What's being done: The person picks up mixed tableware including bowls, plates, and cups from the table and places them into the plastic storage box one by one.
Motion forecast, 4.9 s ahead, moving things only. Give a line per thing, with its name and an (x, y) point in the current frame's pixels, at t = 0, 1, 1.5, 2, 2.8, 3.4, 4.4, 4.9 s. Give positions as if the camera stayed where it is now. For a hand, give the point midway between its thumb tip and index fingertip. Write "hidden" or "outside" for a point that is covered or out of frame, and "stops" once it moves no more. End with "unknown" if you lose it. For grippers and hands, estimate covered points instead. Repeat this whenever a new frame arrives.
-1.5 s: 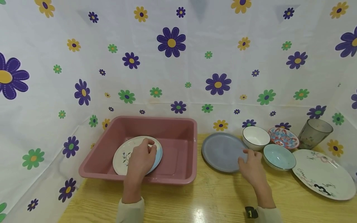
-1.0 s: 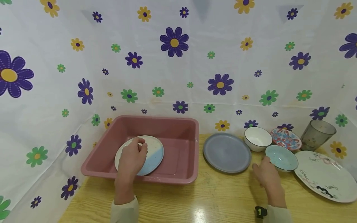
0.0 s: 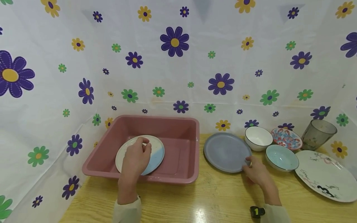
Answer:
right hand: (235, 160) (237, 160) (235, 163) (236, 159) (237, 154) (235, 155) (233, 156) (241, 152)

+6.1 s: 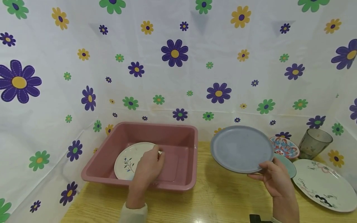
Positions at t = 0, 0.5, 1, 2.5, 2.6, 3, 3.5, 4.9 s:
grey-blue round plate: (243, 149) (242, 149) (240, 148) (220, 156) (220, 156) (219, 159) (217, 158) (201, 151)
left hand: (160, 150) (168, 150) (177, 148) (183, 144) (184, 144) (184, 147) (181, 146) (168, 141)
right hand: (253, 152) (253, 151) (253, 151) (236, 154) (236, 154) unknown

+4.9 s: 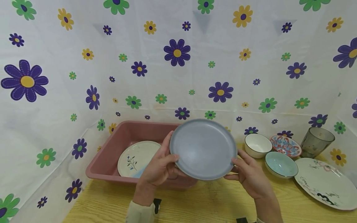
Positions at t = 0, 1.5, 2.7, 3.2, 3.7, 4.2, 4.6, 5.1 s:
grey-blue round plate: (203, 149) (184, 142) (169, 138) (161, 136) (154, 136) (149, 138) (146, 140) (142, 143)
left hand: (171, 139) (155, 136) (144, 136) (138, 136) (132, 136) (128, 138) (127, 140) (121, 143)
right hand: (221, 149) (204, 143) (194, 155) (188, 159) stops

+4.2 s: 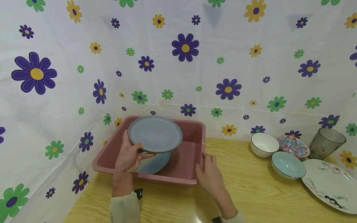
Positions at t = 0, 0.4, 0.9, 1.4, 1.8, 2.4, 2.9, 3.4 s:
grey-blue round plate: (155, 134) (152, 136) (148, 138) (146, 140) (145, 143) (146, 144) stops
left hand: (134, 134) (133, 135) (127, 138) (126, 141) (126, 142) stops

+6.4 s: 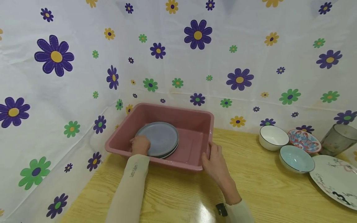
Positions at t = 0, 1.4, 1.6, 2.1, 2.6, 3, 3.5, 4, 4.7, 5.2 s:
left hand: (138, 139) (139, 132) (139, 132) (140, 131) (140, 124) (140, 123) (141, 120) (144, 120) (157, 121) (168, 124)
right hand: (199, 144) (200, 144) (200, 144) (200, 144) (200, 144) (201, 144) (201, 145) (201, 144) (204, 142) (216, 139)

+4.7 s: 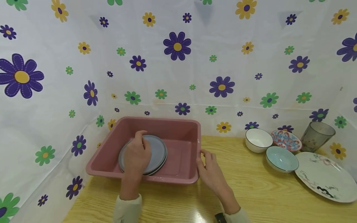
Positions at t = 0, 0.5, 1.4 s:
left hand: (142, 134) (154, 136) (158, 138)
right hand: (192, 151) (204, 147) (238, 145)

